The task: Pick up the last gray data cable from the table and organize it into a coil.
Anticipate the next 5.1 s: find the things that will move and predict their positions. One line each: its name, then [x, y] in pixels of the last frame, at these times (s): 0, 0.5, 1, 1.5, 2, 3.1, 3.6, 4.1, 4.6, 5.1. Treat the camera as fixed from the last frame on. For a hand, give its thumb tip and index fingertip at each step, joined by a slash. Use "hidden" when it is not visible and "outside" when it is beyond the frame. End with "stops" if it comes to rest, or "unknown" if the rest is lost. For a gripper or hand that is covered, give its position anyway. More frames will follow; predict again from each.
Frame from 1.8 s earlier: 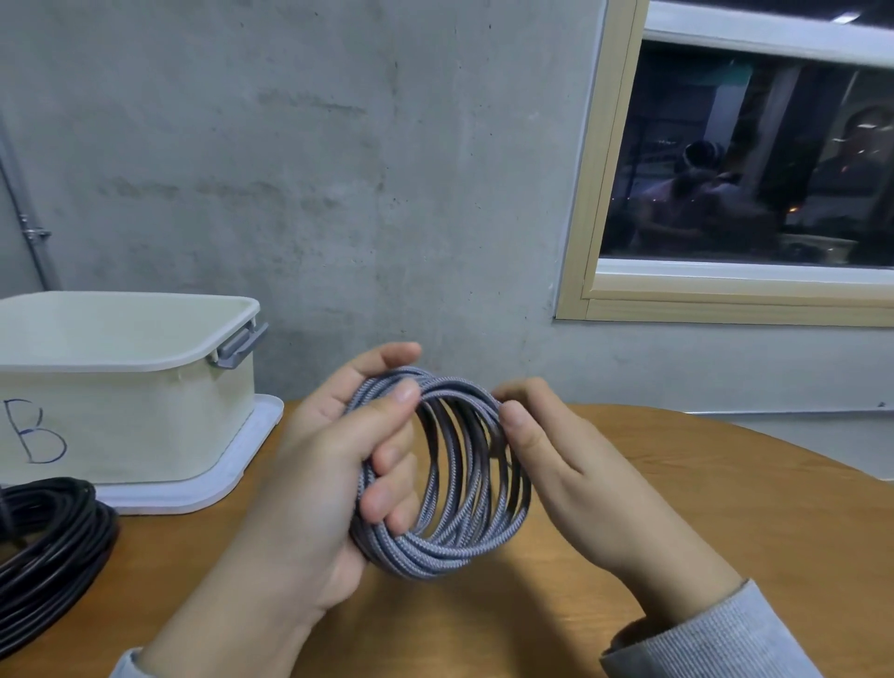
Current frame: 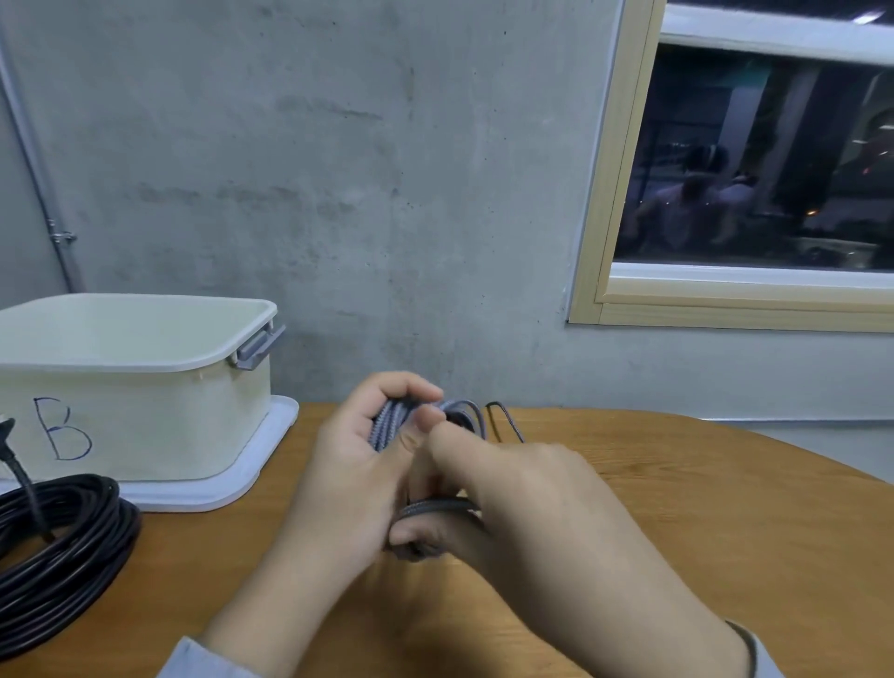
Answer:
gray braided cable: [426, 475] [462, 518] [462, 497] [486, 511] [468, 496] [357, 451] [320, 413] [398, 425] [482, 481] [492, 474]
left hand: [475, 420]/[443, 408] [420, 420]/[493, 424] [484, 455]/[484, 408] [471, 415]/[515, 375] [427, 388]/[479, 351] [243, 368]/[279, 372] [259, 338]/[273, 347] [394, 430]/[439, 394] [530, 480]/[535, 391] [471, 394]/[490, 339]

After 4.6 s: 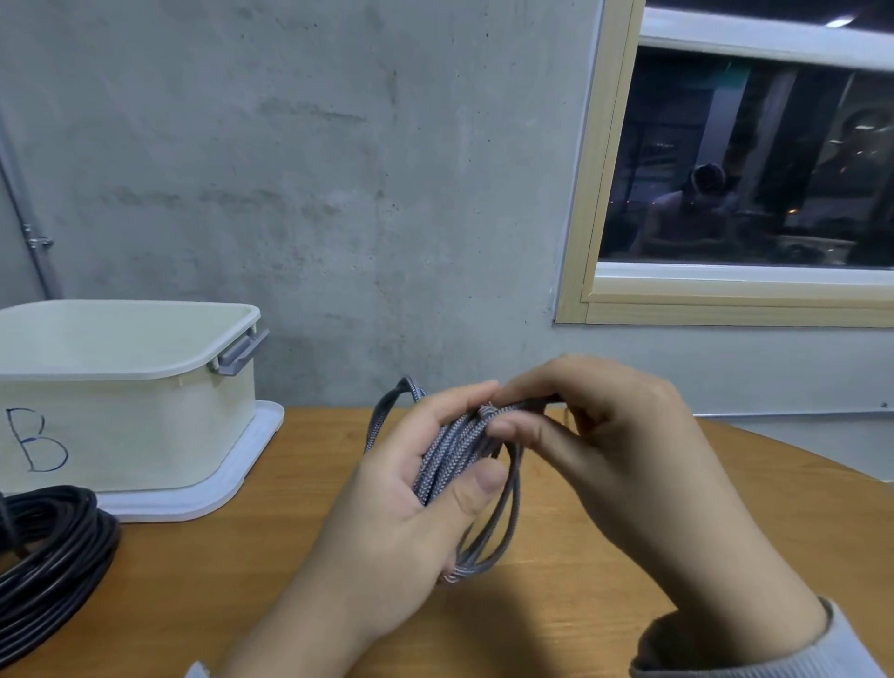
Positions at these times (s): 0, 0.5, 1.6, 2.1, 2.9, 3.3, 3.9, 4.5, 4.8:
gray braided cable: [458, 482] [466, 475] [294, 391] [341, 419] [427, 470] [448, 488] [475, 540] [479, 536] [462, 550]
left hand: [505, 480]/[510, 392] [439, 397]/[463, 341] [275, 335]/[249, 333] [436, 393]/[405, 397] [463, 454]/[443, 335] [439, 456]/[436, 318] [474, 468]/[503, 350] [473, 482]/[484, 400] [428, 470]/[466, 395]
right hand: [486, 417]/[484, 409] [520, 377]/[488, 381] [460, 466]/[437, 448] [425, 477]/[426, 470] [488, 393]/[492, 402] [496, 401]/[457, 349] [478, 488]/[430, 402] [488, 445]/[492, 461] [465, 462]/[500, 493]

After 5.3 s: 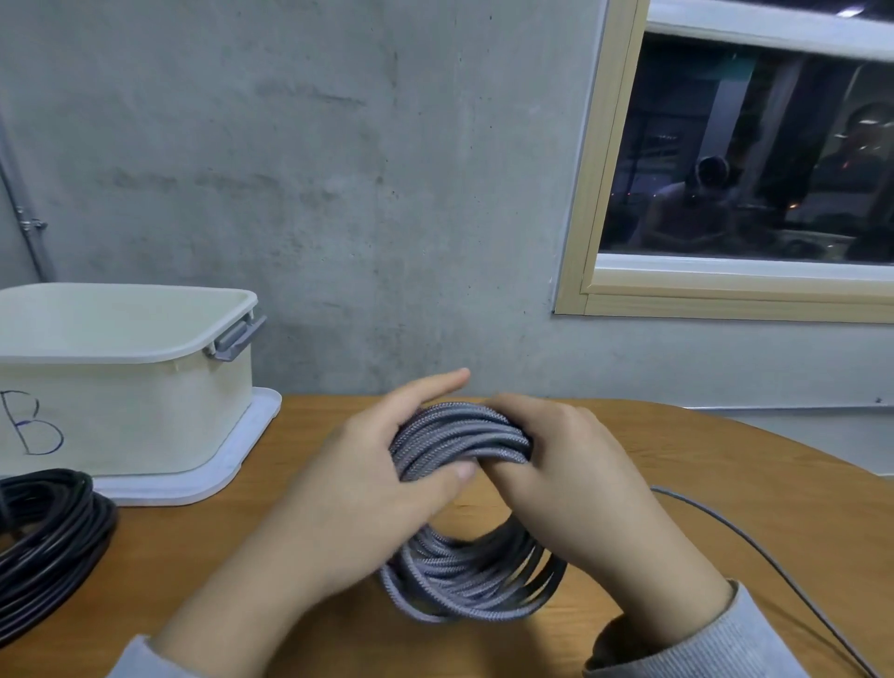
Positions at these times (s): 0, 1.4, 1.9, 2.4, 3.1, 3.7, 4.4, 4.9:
gray braided cable: [469, 513] [363, 412] [351, 417] [444, 490] [463, 543] [470, 555] [477, 575] [448, 580]
left hand: [477, 474]/[485, 366] [313, 344]/[309, 344] [373, 376]/[359, 373] [421, 419]/[466, 415] [503, 554]/[516, 427] [474, 535]/[487, 366] [477, 513]/[453, 452] [437, 511]/[420, 465]
right hand: [473, 446]/[456, 435] [474, 480]/[453, 484] unknown

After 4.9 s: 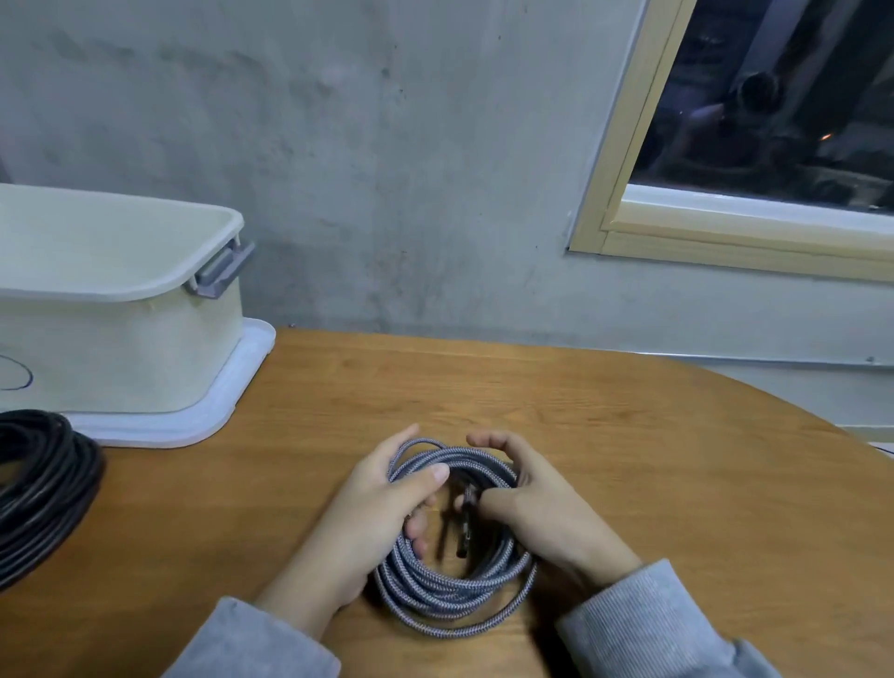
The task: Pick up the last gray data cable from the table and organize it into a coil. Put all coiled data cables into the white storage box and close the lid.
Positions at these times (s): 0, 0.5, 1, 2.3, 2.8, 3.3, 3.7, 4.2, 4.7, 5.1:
gray braided cable: [453, 540] [451, 536] [441, 532] [361, 677] outside [267, 571] [83, 455] outside outside [70, 301]
white storage box marked B: [98, 301] [98, 301] [98, 301] [98, 301] [98, 301] [98, 301] [98, 301] [100, 305] [168, 276] [316, 328]
left hand: [444, 471]/[426, 419] [436, 471]/[424, 413] [424, 471]/[423, 420] [377, 615]/[381, 533] [380, 617]/[411, 511] [212, 463]/[246, 375] outside/[21, 333] outside outside outside
right hand: [470, 512]/[458, 445] [452, 492]/[451, 442] [491, 427]/[476, 428] [464, 475]/[442, 526] [497, 429]/[464, 494] [400, 309]/[371, 380] [263, 214]/[236, 236] [152, 300]/[104, 267] [255, 275]/[235, 261] [469, 372]/[463, 356]

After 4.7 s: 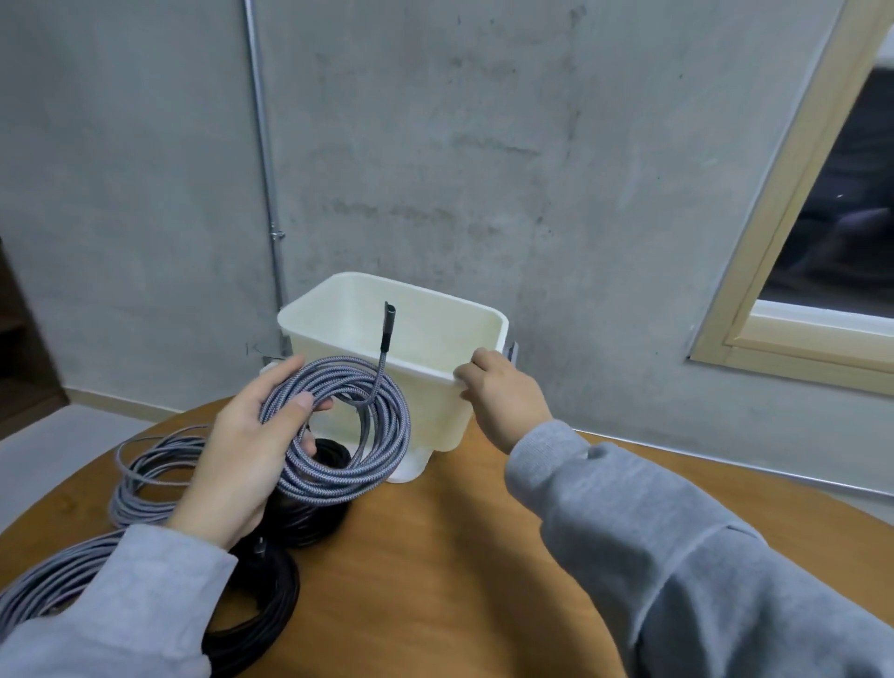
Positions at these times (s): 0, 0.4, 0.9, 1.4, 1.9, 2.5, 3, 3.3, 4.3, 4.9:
gray braided cable: [335, 429] [438, 405] [579, 417] [553, 486] [558, 509] [535, 527] [506, 599] [507, 600] [508, 610] [505, 601]
white storage box marked B: [395, 363] [494, 416] [588, 528] [600, 593] stops
left hand: [304, 394]/[302, 352] [407, 363]/[409, 321] [555, 377]/[551, 338] [549, 441]/[562, 412] [560, 485]/[571, 442] [518, 438]/[520, 393] [459, 485]/[526, 442] [458, 509]/[531, 467] [460, 505]/[514, 446] [307, 437]/[342, 404]
right hand: [476, 382]/[463, 372] [613, 468]/[610, 456] [754, 623]/[746, 592] [636, 470]/[646, 395] [564, 478]/[542, 435] [544, 505]/[534, 488] [515, 563]/[501, 541] [512, 549]/[494, 520] [517, 668]/[459, 606] [494, 648]/[441, 598]

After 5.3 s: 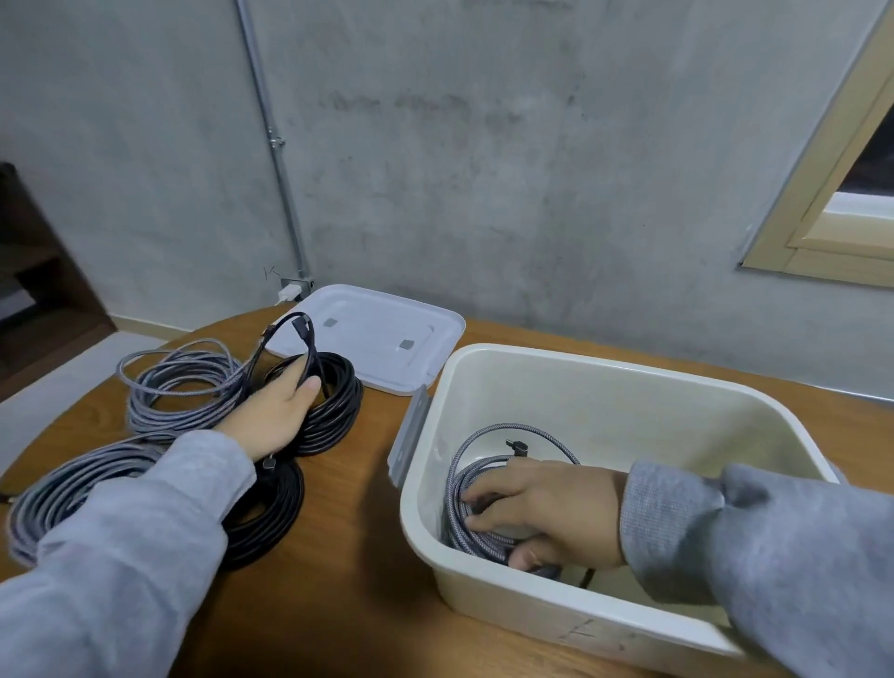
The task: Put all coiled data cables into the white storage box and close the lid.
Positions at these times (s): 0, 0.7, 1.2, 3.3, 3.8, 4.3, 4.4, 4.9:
gray braided cable: [503, 506] [507, 517] [505, 521] [503, 515] [517, 517] [534, 520] stops
coiled black cable: [307, 403] [341, 412] [344, 411] [328, 323] [527, 420] [515, 494] [517, 499] [489, 483]
left hand: [322, 376]/[322, 341] [289, 354]/[288, 318] [349, 360]/[354, 332] [307, 290]/[309, 277] [495, 341]/[494, 332] [485, 433]/[488, 426] [478, 435]/[485, 420] [468, 395]/[462, 385]
right hand: [495, 551]/[449, 507] [497, 554]/[455, 507] [496, 556]/[455, 507] [519, 557]/[459, 513] unknown

